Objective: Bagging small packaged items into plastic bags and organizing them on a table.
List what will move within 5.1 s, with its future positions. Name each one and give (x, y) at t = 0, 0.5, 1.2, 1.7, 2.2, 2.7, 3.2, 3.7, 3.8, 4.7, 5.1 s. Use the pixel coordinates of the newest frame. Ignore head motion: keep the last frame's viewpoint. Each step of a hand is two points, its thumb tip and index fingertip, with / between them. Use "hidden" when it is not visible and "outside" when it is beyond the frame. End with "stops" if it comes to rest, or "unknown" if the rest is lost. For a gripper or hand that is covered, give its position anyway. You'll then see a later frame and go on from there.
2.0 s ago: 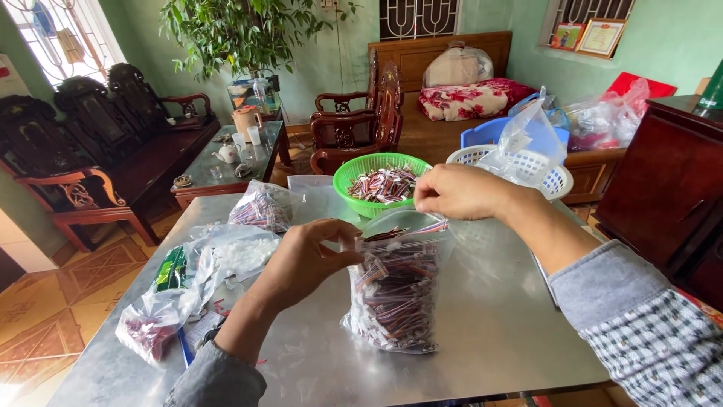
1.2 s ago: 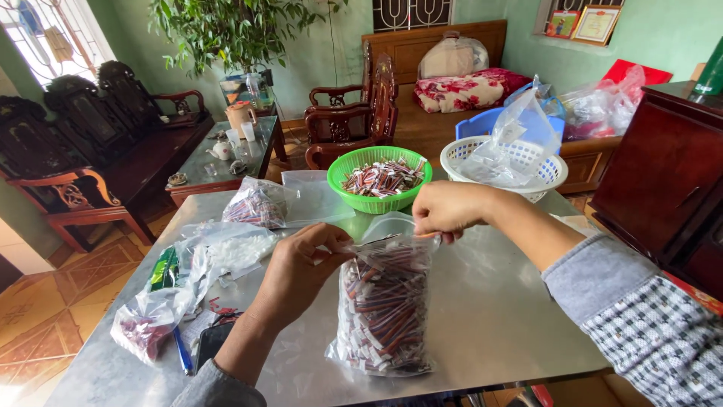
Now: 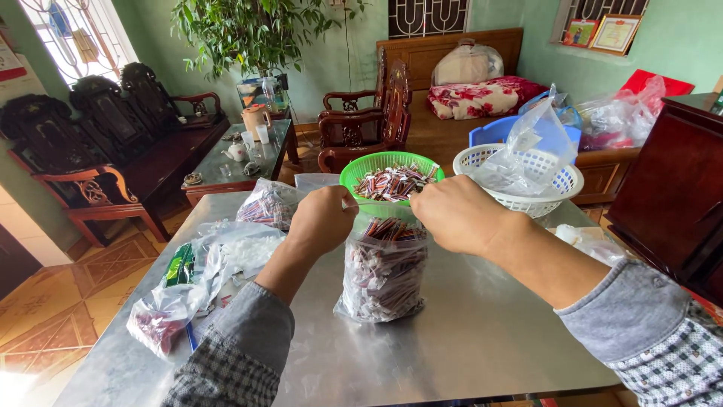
left hand: (351, 208)/(350, 206) (353, 204)/(351, 204) (353, 201)/(351, 200) (352, 199)/(349, 199) (355, 202)/(352, 202) (350, 200)/(350, 197) (352, 241)/(348, 233) (349, 236)/(346, 230) (340, 241)/(337, 232) (339, 231)/(342, 220) (342, 235)/(340, 229)
right hand: (439, 219)/(433, 215) (376, 256)/(363, 233) (380, 246)/(373, 242) (375, 238)/(371, 237) (410, 242)/(408, 233) (375, 252)/(369, 232) (372, 241)/(366, 236) (365, 268)/(373, 239) (367, 270)/(368, 235) (352, 238)/(358, 234) (353, 235)/(358, 230)

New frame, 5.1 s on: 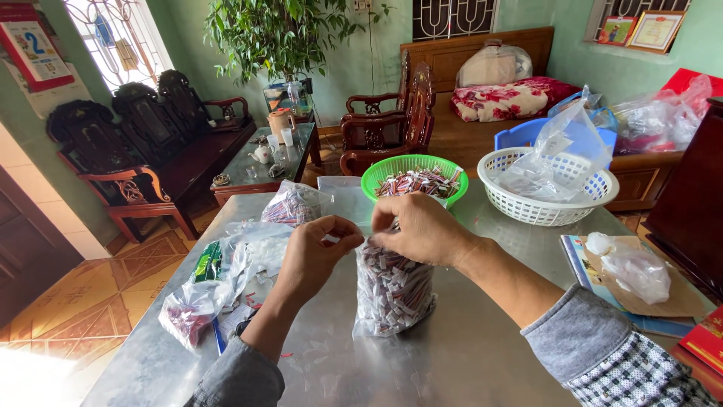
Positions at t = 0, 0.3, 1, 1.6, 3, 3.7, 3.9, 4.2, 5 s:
right hand: (372, 238)/(377, 234) (367, 238)/(368, 240) (368, 238)/(373, 240) (375, 237)/(376, 237) (368, 245)/(377, 246) (386, 228)/(372, 229) (374, 237)/(377, 241) stops

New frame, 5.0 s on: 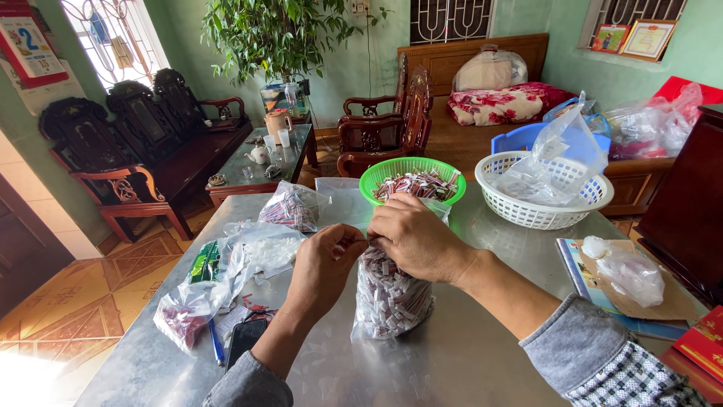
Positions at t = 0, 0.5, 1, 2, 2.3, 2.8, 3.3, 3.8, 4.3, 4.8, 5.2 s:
clear zip bag full of wire connectors: (392, 286) (391, 286) (392, 286) (388, 291) (385, 293) (387, 293) (386, 295) stops
left hand: (365, 246)/(363, 245) (372, 246)/(370, 244) (368, 249)/(367, 244) (366, 252)/(364, 243) (362, 248)/(363, 246) (371, 244)/(369, 246) (367, 247)/(369, 246) (366, 248)/(366, 245) (376, 252)/(371, 252) stops
right hand: (374, 243)/(376, 240) (378, 243)/(381, 242) (378, 239)/(383, 243) (383, 248)/(382, 241) (388, 242)/(388, 236) (378, 250)/(387, 243) (379, 248)/(383, 244) (383, 249)/(385, 246) (388, 248)/(395, 246) (388, 249)/(397, 244) (396, 248)/(404, 246)

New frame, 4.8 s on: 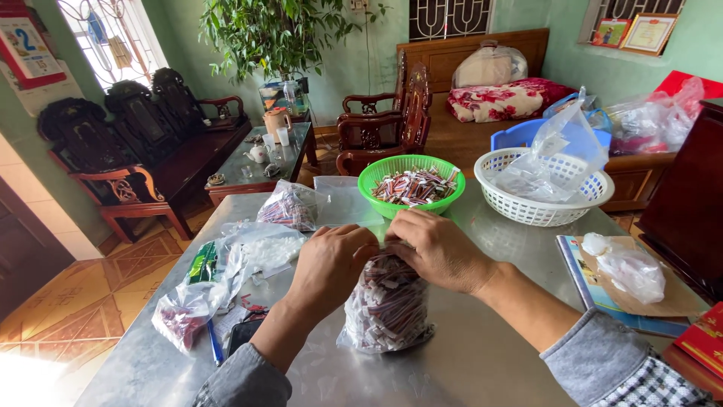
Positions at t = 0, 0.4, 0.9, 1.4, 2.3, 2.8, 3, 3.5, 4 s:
clear zip bag full of wire connectors: (386, 298) (386, 300) (389, 306) (386, 307) (389, 309) (392, 311) (394, 309) (402, 307) (409, 313)
left hand: (376, 249)/(373, 249) (377, 250)/(374, 250) (386, 248)/(381, 251) (383, 248)/(378, 249) (395, 251)/(388, 252) (401, 253)/(393, 255) (379, 249)/(373, 252) (356, 250)/(341, 254) (398, 306)/(370, 265)
right hand: (386, 248)/(396, 243) (394, 247)/(402, 245) (402, 249)/(408, 245) (407, 246)/(418, 245) (437, 245)/(441, 251) (413, 252)/(413, 254) (428, 247)/(429, 251) (460, 243)/(457, 252) (460, 258)/(458, 262)

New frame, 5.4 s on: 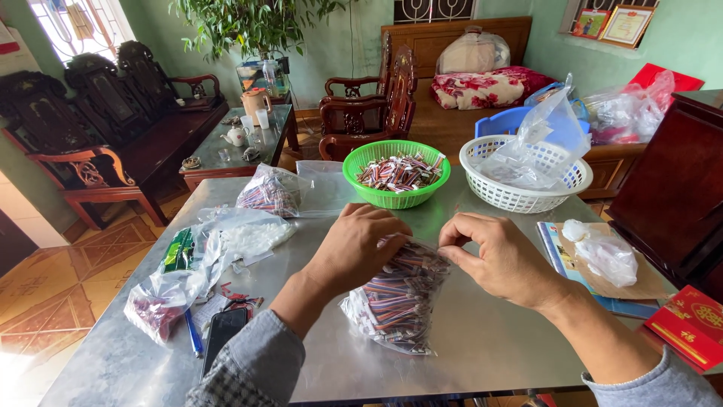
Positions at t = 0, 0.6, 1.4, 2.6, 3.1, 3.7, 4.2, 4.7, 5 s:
clear zip bag full of wire connectors: (393, 296) (394, 300) (394, 304) (391, 307) (398, 304) (409, 305) (414, 307) (495, 256) (495, 256)
left hand: (406, 240)/(405, 238) (401, 243)/(398, 243) (402, 251)/(407, 250) (407, 254)/(405, 255) (361, 246)/(358, 240) (375, 237)/(356, 242) (417, 227)/(394, 227) (339, 317)/(341, 313) (345, 320)/(345, 321)
right hand: (446, 251)/(445, 252) (440, 246)/(440, 236) (441, 243)/(432, 224) (448, 254)/(433, 226) (457, 234)/(453, 221) (444, 241)/(458, 256) (424, 242)/(429, 268) (510, 207)/(517, 204) (432, 180)/(443, 188)

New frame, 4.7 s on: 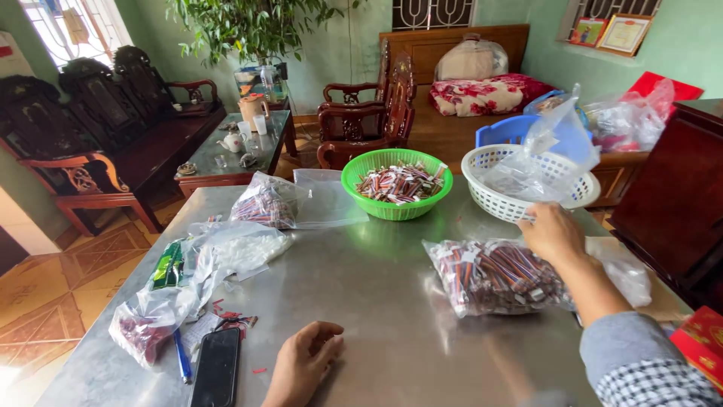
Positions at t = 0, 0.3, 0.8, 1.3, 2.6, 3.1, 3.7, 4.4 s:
green plastic basket: (396, 183) (396, 183) (390, 181) (380, 204) (324, 188) (308, 178) (387, 150) (362, 187)
pile of loose wire connectors: (399, 183) (399, 183) (392, 181) (381, 207) (304, 268) (302, 274) (312, 270) (312, 270)
left hand: (340, 341)/(342, 336) (346, 343)/(346, 344) (347, 335)/(345, 339) (324, 309)/(315, 296) (329, 293)/(287, 263) (320, 312)/(293, 268) (320, 311)/(294, 271) (325, 309)/(298, 268)
right hand: (519, 221)/(526, 217) (436, 191)/(447, 198) (416, 195)/(421, 198) (429, 203)/(444, 206) (347, 208)/(346, 197) (351, 201)/(350, 204) (435, 175)/(443, 171) (380, 211)/(384, 220)

